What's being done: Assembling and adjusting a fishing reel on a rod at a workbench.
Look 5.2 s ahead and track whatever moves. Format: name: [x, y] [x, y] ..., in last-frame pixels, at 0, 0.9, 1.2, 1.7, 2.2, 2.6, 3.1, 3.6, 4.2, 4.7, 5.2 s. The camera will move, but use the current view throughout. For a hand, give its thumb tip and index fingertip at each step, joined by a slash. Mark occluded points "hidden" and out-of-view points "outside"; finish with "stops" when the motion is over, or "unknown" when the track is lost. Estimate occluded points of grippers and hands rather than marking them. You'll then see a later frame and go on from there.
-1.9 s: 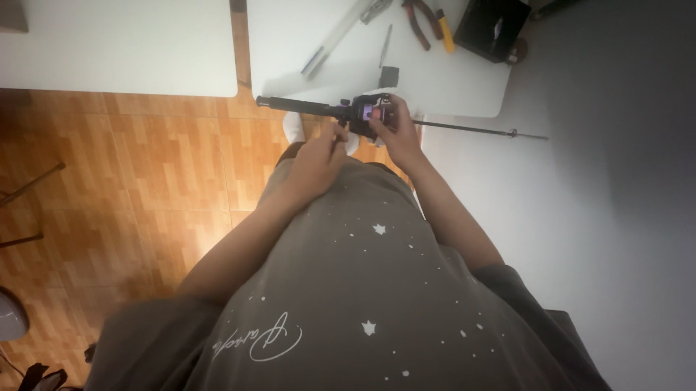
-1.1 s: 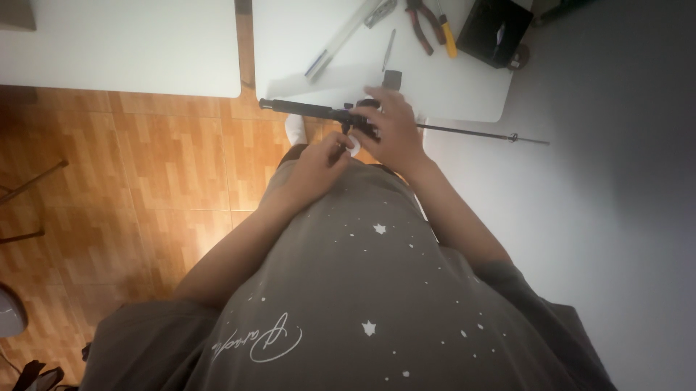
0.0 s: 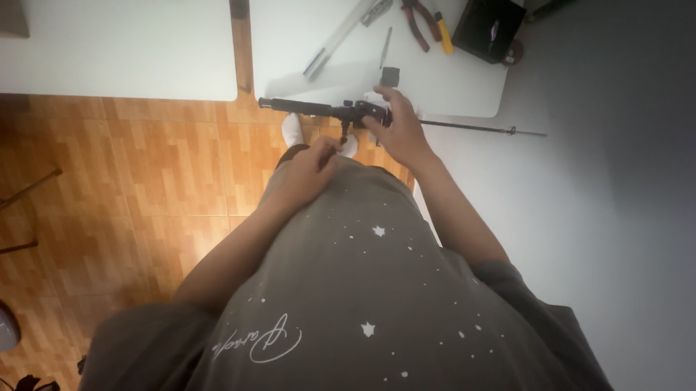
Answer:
black fishing rod with purple spinning reel: [371, 114] [374, 117] [375, 119] [374, 120] [373, 117] [375, 119] [376, 123] [369, 130] [368, 131] [368, 135] [368, 137]
black reel crank handle: [343, 141] [338, 145] [339, 146] [343, 144] [341, 142] [336, 141] [336, 147] [328, 151] [326, 157] stops
left hand: [334, 160]/[335, 148] [321, 158]/[323, 154] [325, 160]/[321, 154] [339, 154]/[342, 147] [341, 154]/[341, 147] [323, 142]/[317, 130] [340, 111]/[346, 111] [338, 119]/[339, 120] [333, 126]/[327, 123] [341, 132]/[344, 128] [344, 129]/[329, 125]
right hand: [367, 122]/[379, 90] [401, 104]/[385, 102] [399, 106]/[380, 117] [402, 109]/[383, 121] [399, 111]/[383, 119] [407, 109]/[397, 106] [377, 146]/[375, 146] [340, 162]/[338, 146] [342, 153]/[331, 155] stops

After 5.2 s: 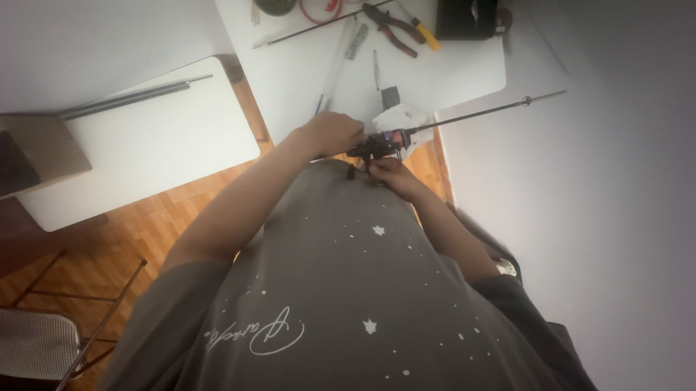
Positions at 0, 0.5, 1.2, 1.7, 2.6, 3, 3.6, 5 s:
black reel crank handle: [360, 172] [362, 173] [362, 173] [363, 173] [366, 171] [369, 160] [372, 165] [366, 166]
right hand: [370, 167]/[362, 172] [372, 169]/[364, 172] [369, 171]/[364, 174] [370, 169]/[367, 174] [371, 167]/[365, 170] [371, 168]/[366, 167] [365, 167]/[369, 163] [369, 161]/[366, 159]

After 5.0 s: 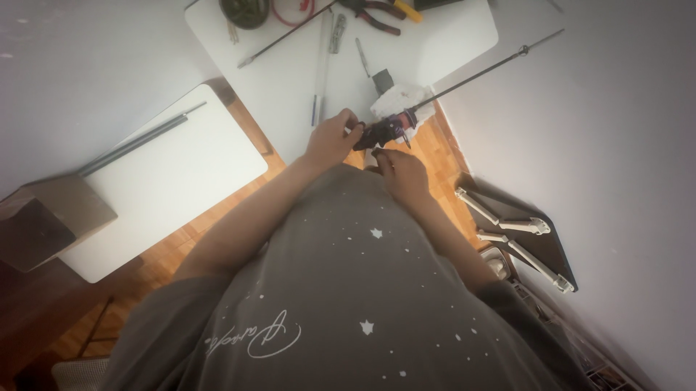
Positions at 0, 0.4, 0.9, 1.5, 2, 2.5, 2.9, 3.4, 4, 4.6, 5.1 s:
black fishing rod with purple spinning reel: [393, 127] [393, 129] [394, 128] [396, 125] [398, 127] [386, 126] [388, 123] [404, 123] [367, 123] stops
black reel crank handle: [377, 162] [379, 162] [378, 162] [383, 166] [416, 181] [396, 120] [368, 121] [320, 82] [292, 49] [291, 40] [288, 39]
left hand: [360, 127]/[353, 126] [358, 128]/[351, 125] [365, 127]/[355, 126] [365, 128]/[357, 127] [358, 123]/[358, 127] [349, 125]/[348, 120] [349, 128]/[345, 120] [311, 85]/[303, 83] [288, 60]/[281, 54] [279, 53]/[281, 45] [280, 48]/[280, 30]
right hand: [379, 156]/[376, 154] [379, 158]/[381, 155] [380, 159]/[380, 155] [385, 172]/[392, 171] [410, 168]/[406, 162] [385, 129]/[386, 117] [370, 127]/[372, 114] [417, 134]/[420, 117] [440, 154]/[442, 142] [441, 140]/[441, 129] [438, 136]/[438, 123]

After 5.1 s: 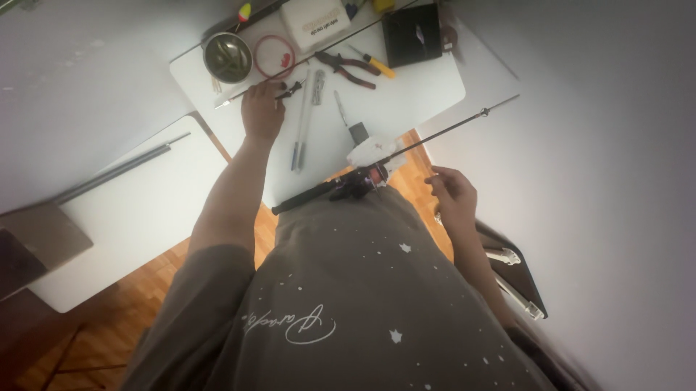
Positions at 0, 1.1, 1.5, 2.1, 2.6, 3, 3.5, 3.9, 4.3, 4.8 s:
black fishing rod with purple spinning reel: [370, 176] [379, 209] [376, 210] [372, 210] [368, 211] [366, 213] [365, 210] stops
black reel crank handle: [285, 93] [297, 126] stops
left hand: [278, 102]/[279, 86] [357, 217]/[352, 197] [377, 226]/[364, 195] [374, 209]/[360, 190] [377, 214]/[361, 199] [377, 218]/[361, 191] stops
right hand: [434, 181]/[433, 170] [400, 198]/[389, 185] [399, 200]/[389, 189] [394, 206]/[387, 193] [388, 207]/[384, 192] [386, 207]/[382, 195] [387, 198]/[388, 194] [383, 186]/[389, 192] [387, 204]/[384, 191] [383, 182]/[390, 196]

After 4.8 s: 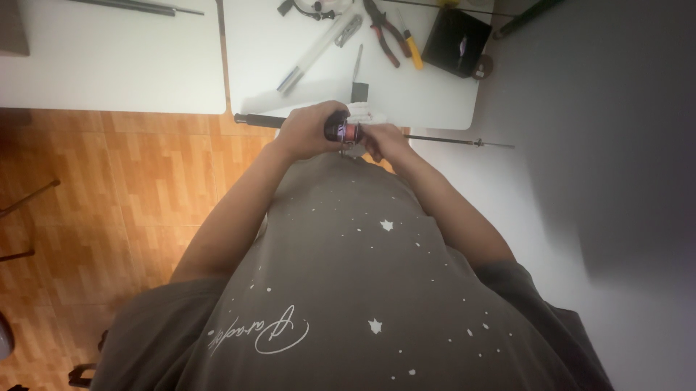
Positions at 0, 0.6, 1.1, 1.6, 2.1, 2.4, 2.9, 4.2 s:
right hand: [365, 125]/[364, 143] [364, 127]/[365, 140] [364, 127]/[365, 137] [362, 133]/[365, 135] [361, 123]/[362, 125] [358, 141]/[363, 133] [361, 123]/[361, 146] [360, 124]/[361, 145]

